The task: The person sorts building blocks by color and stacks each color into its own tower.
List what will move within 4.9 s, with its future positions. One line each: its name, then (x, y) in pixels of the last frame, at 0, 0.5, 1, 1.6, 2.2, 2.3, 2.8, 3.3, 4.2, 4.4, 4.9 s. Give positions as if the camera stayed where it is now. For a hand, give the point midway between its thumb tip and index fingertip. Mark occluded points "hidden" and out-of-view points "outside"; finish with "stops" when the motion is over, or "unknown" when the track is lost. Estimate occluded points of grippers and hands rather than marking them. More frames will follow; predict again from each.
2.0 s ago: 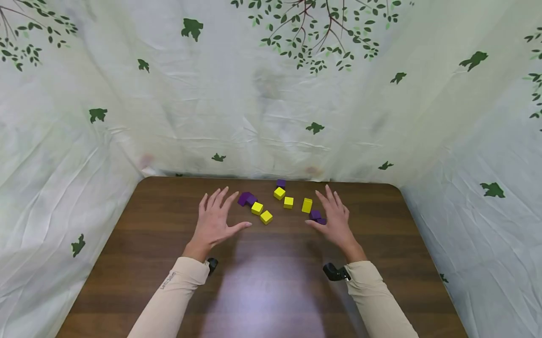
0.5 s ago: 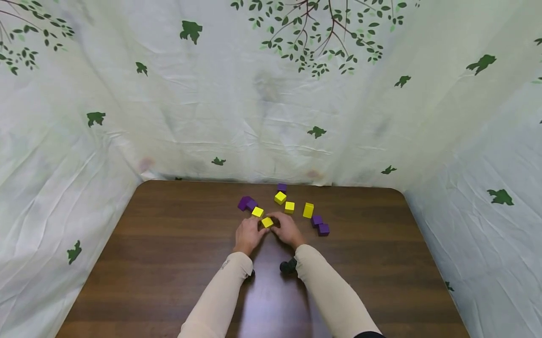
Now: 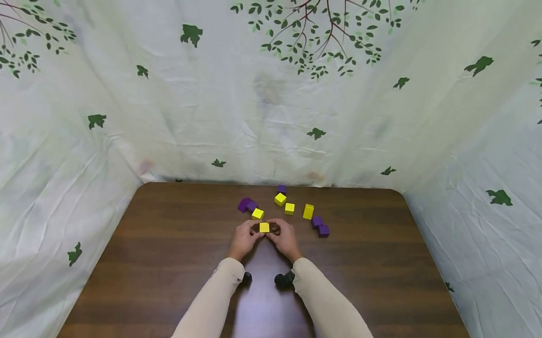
yellow cube: (264, 227) (239, 238) (228, 243) stops
yellow cube: (257, 214) (257, 214) (257, 214) (257, 214) (257, 214) (257, 214) (257, 216) (258, 227) (241, 243) stops
left hand: (255, 228) (230, 238) (219, 243) stops
right hand: (259, 228) (235, 239) (223, 243) (233, 241) (256, 218) (254, 217) (251, 219) (252, 228) (236, 243) stops

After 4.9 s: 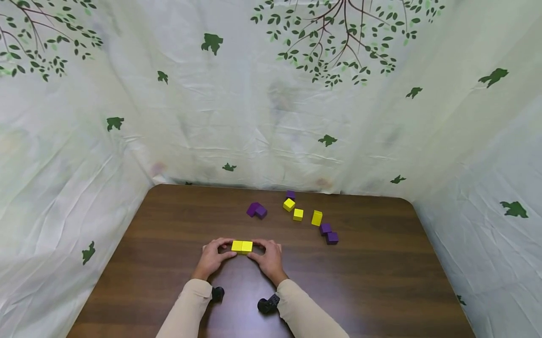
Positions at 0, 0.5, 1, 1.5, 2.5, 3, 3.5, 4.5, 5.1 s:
yellow cube: (298, 214) (298, 214) (298, 214) (298, 214) (289, 223) (278, 232) (264, 238) (239, 240) (235, 243)
right hand: (242, 247) (243, 247) (282, 231) (292, 215) (284, 224) (272, 234) (258, 239) (235, 241) (231, 243)

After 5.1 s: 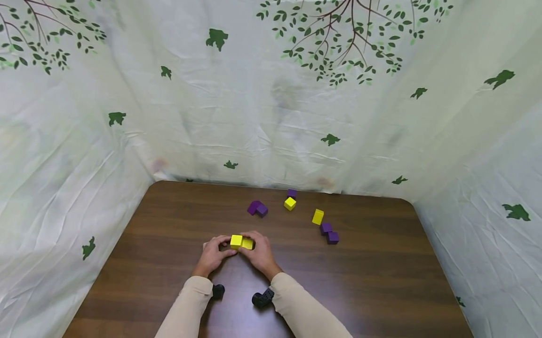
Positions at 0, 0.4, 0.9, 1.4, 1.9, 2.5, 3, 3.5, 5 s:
yellow cube: (290, 203) (290, 203) (290, 203) (290, 203) (290, 203) (289, 208) (283, 226) (274, 239) (248, 242)
right hand: (232, 241) (232, 241) (247, 240) (280, 216) (283, 204) (282, 210) (277, 228) (267, 240) (242, 242)

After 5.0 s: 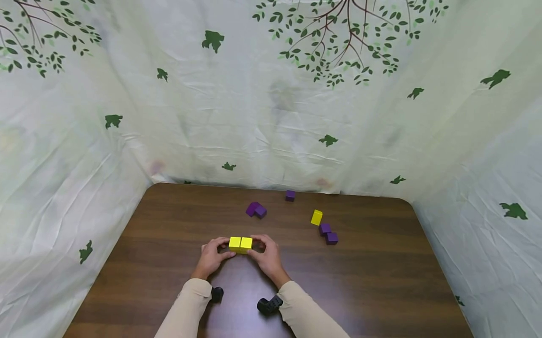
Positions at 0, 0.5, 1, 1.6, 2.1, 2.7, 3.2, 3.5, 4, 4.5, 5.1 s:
yellow triangular block: (317, 217) (317, 217) (317, 217) (317, 217) (316, 215) (316, 215) (314, 214) (312, 214) (311, 214) (305, 215) (280, 224)
right hand: (241, 243) (240, 243) (242, 244) (279, 225) (309, 211) (309, 213) (307, 213) (306, 213) (306, 213) (299, 214) (274, 224)

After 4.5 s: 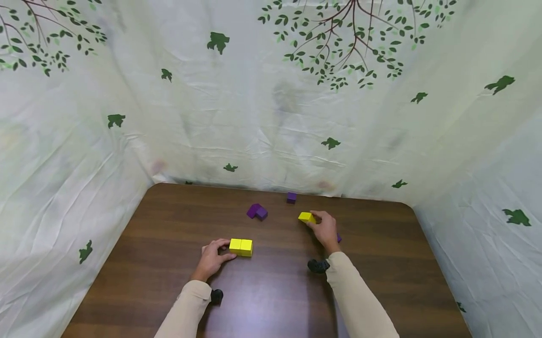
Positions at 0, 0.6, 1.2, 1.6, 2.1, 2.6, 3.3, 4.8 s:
yellow triangular block: (307, 218) (281, 226) (254, 235) (244, 241) stops
left hand: (227, 249) (227, 248) (228, 248) (228, 248) (228, 248) (228, 248) (228, 248) (247, 230)
right hand: (301, 217) (276, 226) (249, 235) (238, 239) (235, 241) (234, 241) (232, 241) (298, 235)

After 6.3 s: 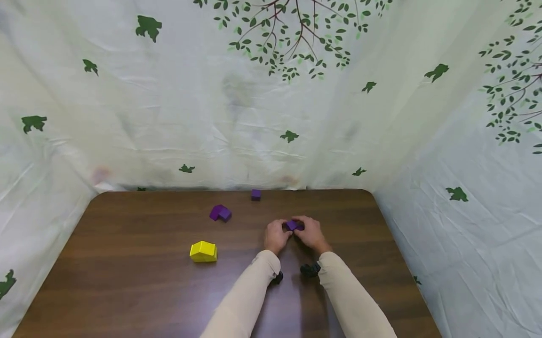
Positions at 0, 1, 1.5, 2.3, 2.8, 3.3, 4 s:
purple cube: (291, 225) (275, 233) (252, 249) (242, 254) stops
left hand: (282, 227) (264, 236) (242, 249) (232, 255) stops
right hand: (286, 224) (269, 232) (247, 249) (237, 254) (237, 255) (238, 255) (288, 247)

